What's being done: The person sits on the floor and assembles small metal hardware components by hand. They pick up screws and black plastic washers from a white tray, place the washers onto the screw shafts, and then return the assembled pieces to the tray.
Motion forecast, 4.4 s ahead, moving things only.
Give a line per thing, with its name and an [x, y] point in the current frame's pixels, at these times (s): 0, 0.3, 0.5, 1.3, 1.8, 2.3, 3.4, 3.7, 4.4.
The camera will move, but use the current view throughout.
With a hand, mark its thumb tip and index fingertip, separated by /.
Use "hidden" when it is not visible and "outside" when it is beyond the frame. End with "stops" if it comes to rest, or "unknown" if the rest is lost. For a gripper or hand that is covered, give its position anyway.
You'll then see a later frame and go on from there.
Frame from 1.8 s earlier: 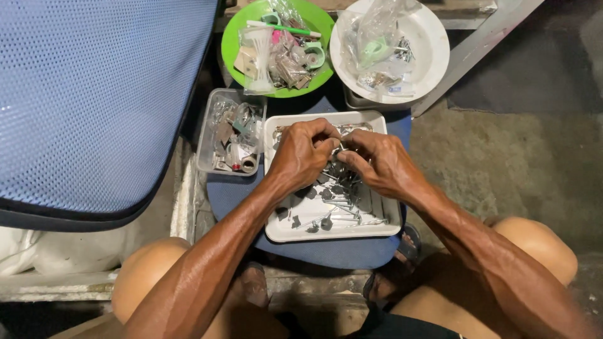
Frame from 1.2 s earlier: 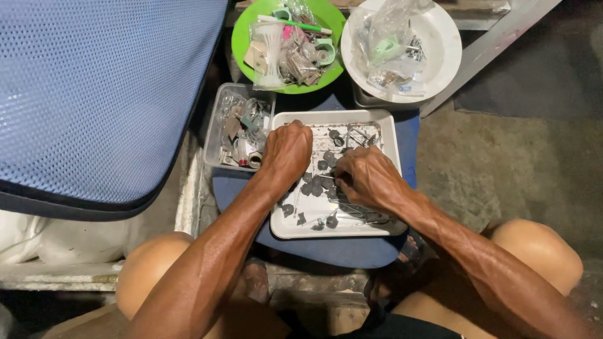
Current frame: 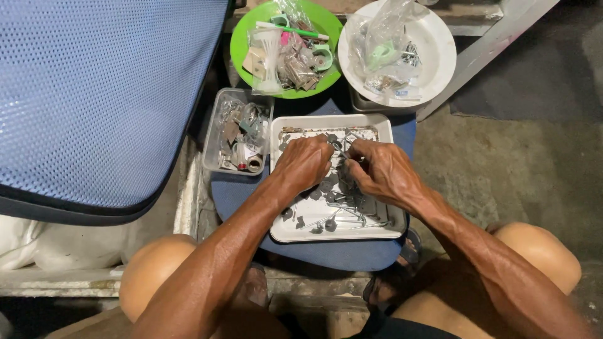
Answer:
left hand: [325, 163]/[323, 164] [331, 142]/[333, 142] [337, 143]/[339, 141] [340, 141]/[343, 139] [322, 178]/[321, 181] [324, 177]/[321, 180] [332, 156]/[338, 154] [336, 153]/[340, 151] [313, 189]/[313, 185]
right hand: [351, 163]/[353, 162] [353, 162]/[355, 168] [352, 157]/[356, 165] [353, 149]/[346, 133] [349, 167]/[353, 166] [350, 179]/[353, 173] [355, 166]/[354, 166] [348, 161]/[351, 147] [348, 191]/[346, 188]

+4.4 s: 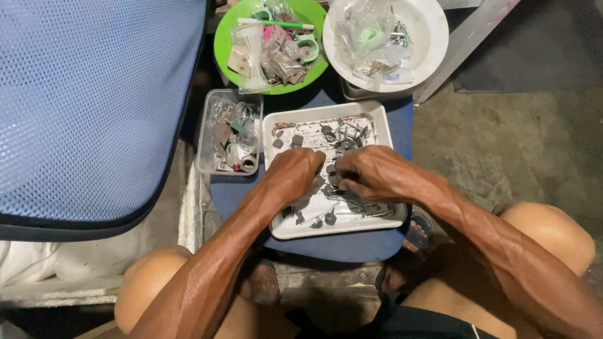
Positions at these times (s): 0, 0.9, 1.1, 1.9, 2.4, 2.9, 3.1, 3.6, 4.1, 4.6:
silver metal screw: hidden hidden hidden hidden hidden hidden hidden [333, 160] [331, 159] [327, 145]
left hand: [311, 182]/[311, 178] [315, 150]/[318, 144] [317, 151]/[323, 145] [322, 145]/[328, 141] [321, 158]/[330, 156] [308, 181]/[309, 176] [309, 188]/[307, 184] [316, 157]/[317, 157] [320, 158]/[323, 154] [321, 145]/[325, 142]
right hand: [343, 182]/[341, 179] [340, 159]/[342, 155] [342, 158]/[344, 158] [336, 153]/[330, 135] [335, 160]/[341, 153] [355, 193]/[343, 186] [359, 205]/[352, 196] [339, 168]/[350, 167] [340, 167]/[349, 169] [336, 149]/[338, 141]

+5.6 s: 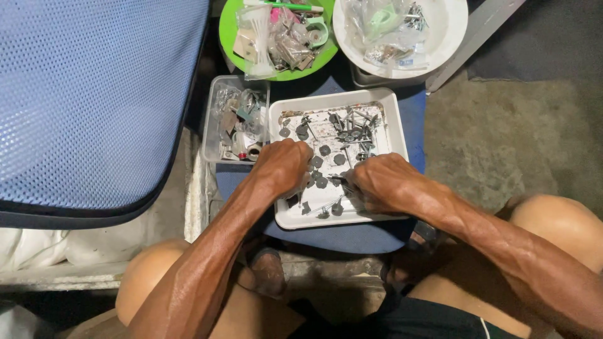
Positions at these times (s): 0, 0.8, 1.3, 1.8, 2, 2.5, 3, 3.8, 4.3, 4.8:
silver metal screw: hidden [341, 158] [337, 156] [338, 143] [339, 139] [346, 139] hidden hidden hidden hidden
silver metal screw: hidden hidden hidden hidden hidden hidden hidden [340, 154] [337, 133] [355, 131]
left hand: [305, 178]/[300, 172] [317, 155]/[323, 157] [327, 152]/[326, 150] [335, 145]/[336, 144] [329, 140]/[333, 138] [306, 164]/[314, 160] [310, 167]/[311, 167] [335, 142]/[337, 142] [329, 128]/[335, 127] [325, 151]/[329, 150]
right hand: [372, 195]/[369, 193] [347, 165]/[351, 164] [345, 164]/[351, 169] [348, 144]/[349, 139] [344, 148]/[337, 137] [356, 144]/[354, 134] [361, 195]/[363, 191] [349, 157]/[360, 169] [345, 153]/[343, 122] [359, 133]/[359, 116]

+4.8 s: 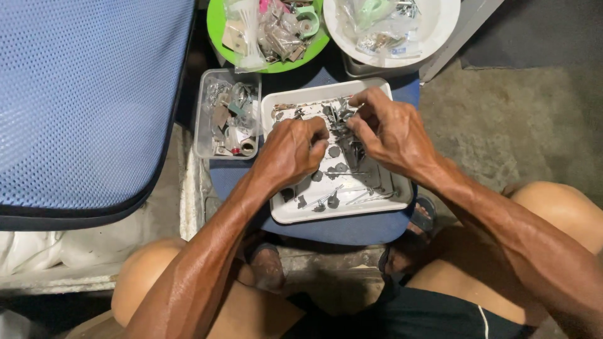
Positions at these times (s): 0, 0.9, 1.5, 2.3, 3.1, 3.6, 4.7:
screw with black washer: [334, 200] [344, 154] [353, 117] hidden hidden hidden hidden
silver metal screw: hidden hidden hidden [327, 160] [336, 129] [336, 132] [339, 119]
left hand: [319, 144]/[323, 143] [287, 163]/[288, 153] [317, 143]/[315, 141] [315, 140]/[326, 134] [322, 125]/[326, 121] [329, 131]/[334, 128] [326, 118]/[332, 114]
right hand: [353, 125]/[353, 107] [342, 178]/[338, 174] [363, 126]/[371, 124] [347, 165]/[347, 166] [341, 135]/[342, 140] [343, 137]/[338, 142] [347, 134]/[335, 95]

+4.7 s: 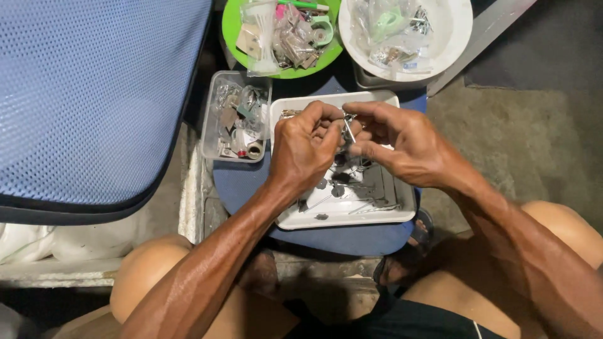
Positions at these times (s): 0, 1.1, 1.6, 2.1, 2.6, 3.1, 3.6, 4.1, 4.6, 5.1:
silver metal screw: hidden hidden hidden [334, 151] [335, 138] [335, 138] [346, 139] hidden hidden hidden
left hand: [335, 127]/[342, 124] [291, 158]/[294, 156] [283, 165]/[286, 166] [302, 163]/[302, 170] [320, 141]/[322, 133] [326, 142]/[331, 137] [333, 142]/[344, 136] [300, 140]/[305, 147] [289, 161]/[294, 160] [320, 142]/[325, 137]
right hand: [356, 145]/[346, 105] [344, 139]/[348, 127] [337, 159]/[342, 160] [345, 151]/[343, 152] [347, 139]/[347, 135] [340, 140]/[333, 124] [351, 139]/[349, 133] [387, 150]/[385, 148] [387, 154]/[382, 159] [354, 159]/[357, 160]

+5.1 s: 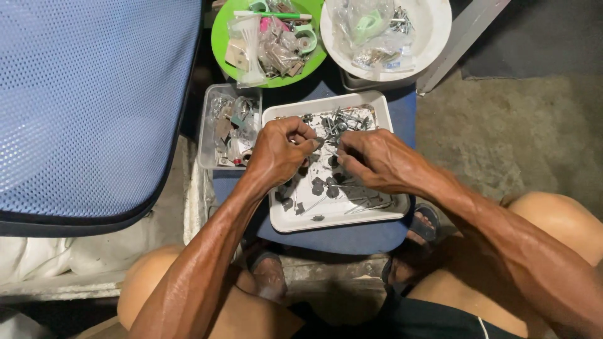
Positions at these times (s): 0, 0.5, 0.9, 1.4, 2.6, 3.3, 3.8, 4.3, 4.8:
silver metal screw: [335, 153] [330, 149] [329, 135] [338, 143] hidden hidden hidden hidden hidden
silver metal screw: hidden hidden hidden hidden [350, 146] [349, 140] [349, 145] [337, 147] [339, 146]
black plastic washer: hidden hidden hidden hidden hidden hidden [315, 133] [321, 138] [335, 145]
left hand: [310, 145]/[314, 140] [319, 150]/[325, 148] [317, 136]/[325, 133] [326, 142]/[336, 136] [305, 139]/[300, 139] [300, 148]/[298, 147] [311, 136]/[313, 126] [315, 140]/[322, 131] [323, 149]/[331, 141]
right hand: [343, 159]/[346, 161] [337, 160]/[346, 165] [335, 146]/[332, 133] [341, 145]/[334, 133] [358, 149]/[354, 150] [356, 142]/[352, 140] [355, 147]/[349, 144] [344, 151]/[338, 148] [350, 147]/[346, 141]

